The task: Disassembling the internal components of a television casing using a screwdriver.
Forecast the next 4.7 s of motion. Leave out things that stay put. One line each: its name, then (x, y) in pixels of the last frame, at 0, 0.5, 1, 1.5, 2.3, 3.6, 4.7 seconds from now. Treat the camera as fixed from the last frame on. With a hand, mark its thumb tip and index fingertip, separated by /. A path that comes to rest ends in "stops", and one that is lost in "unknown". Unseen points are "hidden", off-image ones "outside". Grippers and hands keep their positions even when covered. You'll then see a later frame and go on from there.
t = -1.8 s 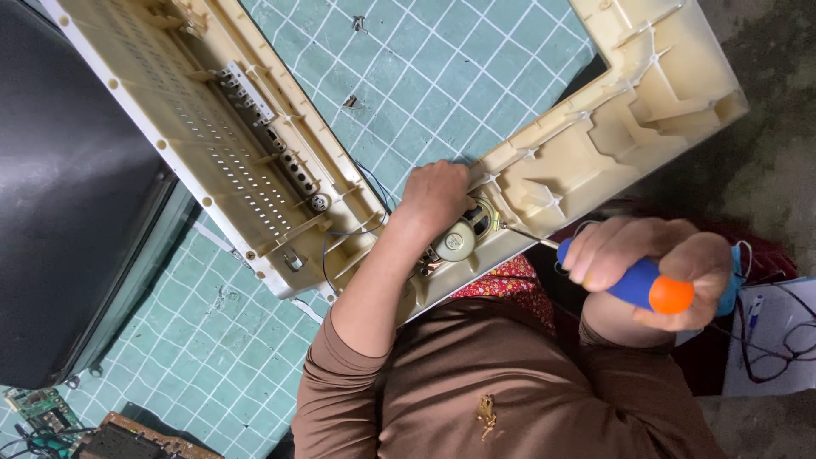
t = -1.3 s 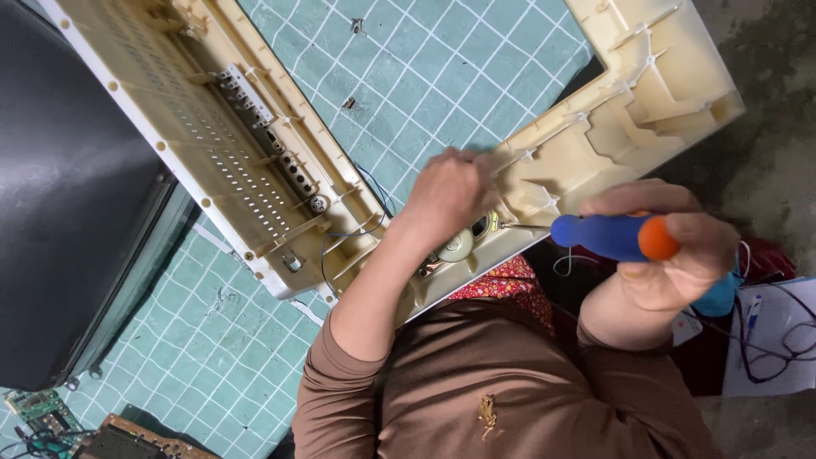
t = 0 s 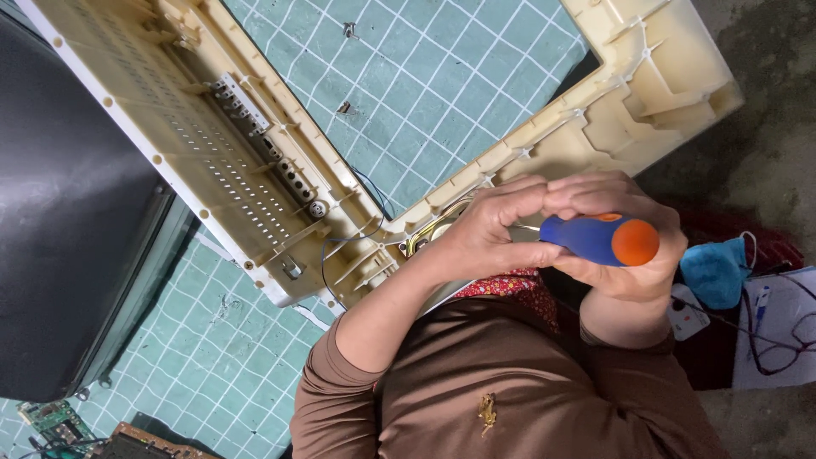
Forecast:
blue and orange screwdriver: (581, 237) (587, 234) (579, 219) (584, 223) (599, 231) stops
left hand: (561, 255)/(572, 218) (556, 252)/(568, 214) (558, 244)/(566, 200) (556, 245)/(561, 202) (565, 256)/(569, 220) (572, 251)/(586, 210) (572, 254)/(592, 214)
right hand: (551, 258)/(567, 204) (547, 248)/(554, 207) (552, 235)/(545, 195) (548, 238)/(548, 203) (548, 246)/(552, 201) (561, 240)/(567, 203) (554, 242)/(566, 206)

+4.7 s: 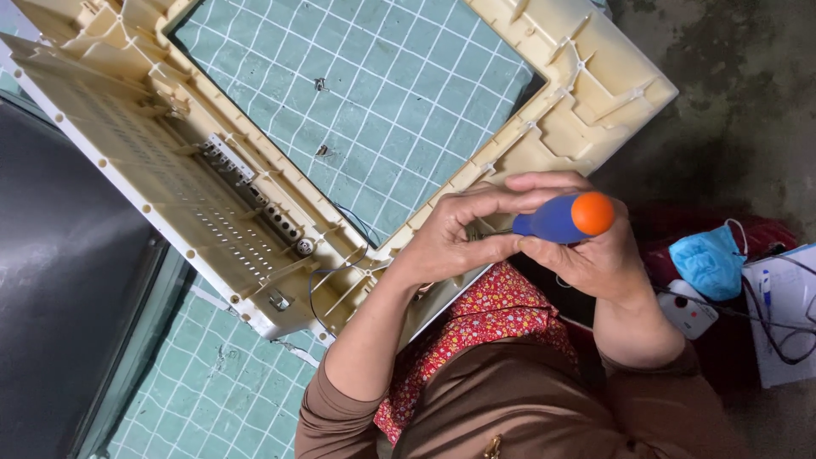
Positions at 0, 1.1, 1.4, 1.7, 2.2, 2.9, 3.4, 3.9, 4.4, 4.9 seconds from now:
blue and orange screwdriver: (551, 221) (559, 219) (554, 219) (549, 224) (550, 228) (560, 217) (568, 229) (569, 235) (558, 231) (558, 230)
left hand: (531, 246)/(541, 206) (531, 247)/(542, 208) (532, 250)/(536, 203) (542, 254)/(546, 214) (526, 254)/(542, 210) (464, 242)/(463, 241) (468, 239)/(464, 239) (474, 242)/(472, 241) stops
right hand: (512, 237)/(517, 203) (520, 236)/(523, 196) (518, 241)/(529, 209) (515, 245)/(518, 209) (516, 241)/(519, 219) (530, 240)/(555, 182) (525, 241)/(548, 199) (522, 248)/(550, 204) (523, 244)/(544, 198) (522, 242)/(544, 196)

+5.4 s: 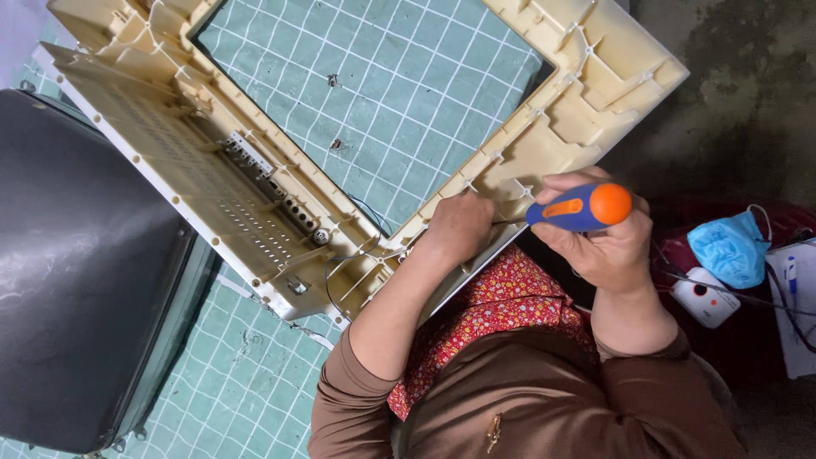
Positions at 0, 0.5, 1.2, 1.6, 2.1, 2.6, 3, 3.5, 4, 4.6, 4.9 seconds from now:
blue and orange screwdriver: (567, 209) (624, 225) (639, 133) (618, 149) (609, 153) (607, 159) (605, 158) (603, 158) stops
small dark screw: hidden (493, 208) (412, 156) (383, 116) (385, 112) stops
small dark screw: (333, 80) (333, 80) (333, 80) (333, 80) (333, 80) (342, 85) (342, 84) (371, 96) (385, 89) (400, 80) (396, 82)
left hand: (493, 229)/(484, 225) (489, 215)/(498, 186) (417, 160)/(412, 156) (380, 120)/(377, 119) (384, 105)/(384, 97) (339, 94)/(336, 93) (345, 93)/(341, 94) (368, 102)/(366, 97) (384, 119)/(385, 113) (397, 94)/(395, 88) (387, 89)/(392, 85)
right hand: (530, 223)/(548, 181) (585, 236)/(592, 201) (640, 125)/(689, 109) (610, 141)/(647, 133) (596, 144)/(637, 134) (597, 148)/(639, 142) (595, 149)/(638, 143) (593, 150)/(631, 144) (592, 149)/(625, 146) (587, 147)/(623, 145) (586, 146)/(621, 145)

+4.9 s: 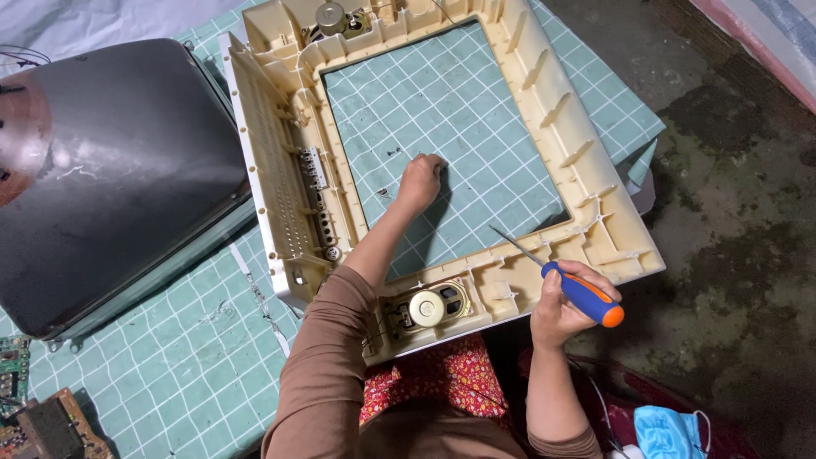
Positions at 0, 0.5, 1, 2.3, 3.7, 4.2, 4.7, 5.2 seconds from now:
blue and orange screwdriver: (564, 280) (561, 280) (565, 282) (426, 323) (389, 293) (378, 278) (380, 288) (376, 293)
left hand: (436, 167)/(441, 166) (430, 172)/(437, 161) (385, 294)/(388, 278) (367, 331)/(372, 322) (376, 321)/(377, 319) (378, 318)/(375, 302) (337, 310)/(310, 265) (364, 309)/(369, 273)
right hand: (557, 267)/(583, 279) (554, 263)/(580, 271) (564, 277)/(575, 274) (394, 324)/(416, 319) (356, 311)/(365, 298) (352, 300)/(359, 288) (343, 307)/(356, 297) (365, 299)/(367, 288)

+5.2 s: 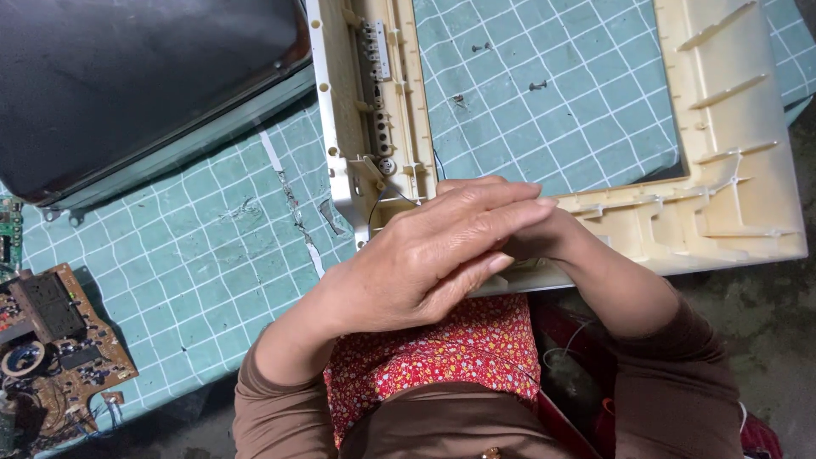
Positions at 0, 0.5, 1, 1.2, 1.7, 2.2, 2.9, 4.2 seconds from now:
blue and orange screwdriver: (491, 235) (481, 233) (470, 225) (476, 231) (476, 226) (475, 221) (460, 217) (472, 212)
left hand: (507, 258)/(540, 209) (506, 256)/(520, 208) (502, 255)/(512, 200) (493, 247)/(506, 196) (496, 246)/(513, 188) (500, 241)/(508, 179) (511, 241)/(479, 167) (467, 259)/(464, 198)
right hand: (450, 237)/(454, 223) (442, 237)/(465, 227) (442, 236)/(443, 229) (450, 241)/(450, 236) (462, 248)/(453, 233) (454, 250)/(456, 240) (455, 233)/(464, 227) (439, 280)/(431, 225)

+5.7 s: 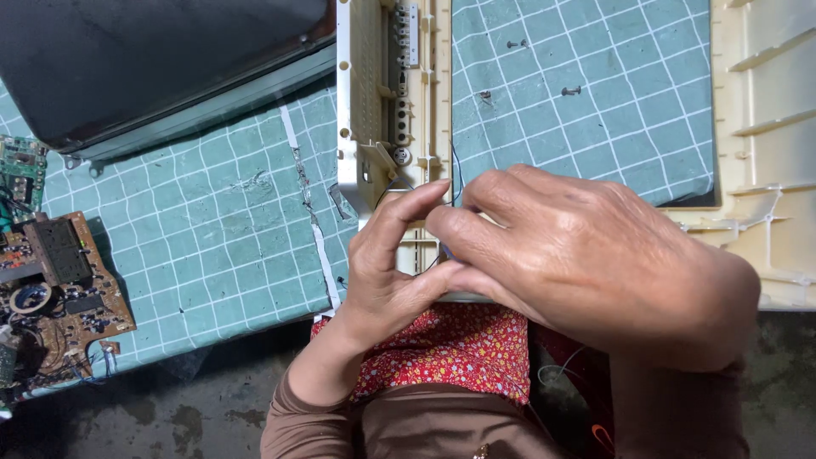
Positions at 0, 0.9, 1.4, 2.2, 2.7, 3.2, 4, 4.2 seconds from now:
blue and orange screwdriver: (456, 242) (469, 230) (458, 242) (458, 233) (453, 229) (460, 220) (462, 224) (458, 232)
left hand: (473, 264)/(439, 186) (461, 248)/(452, 201) (467, 254)/(455, 225) (463, 253)/(449, 213) (460, 242)/(443, 227) (460, 243)/(448, 208) (462, 251)/(447, 213) (454, 248)/(452, 218)
right hand: (457, 275)/(453, 229) (460, 279)/(450, 237) (444, 290)/(458, 233) (444, 268)/(436, 225) (438, 269)/(441, 220) (460, 246)/(429, 224) (454, 261)/(448, 229) (450, 269)/(430, 234)

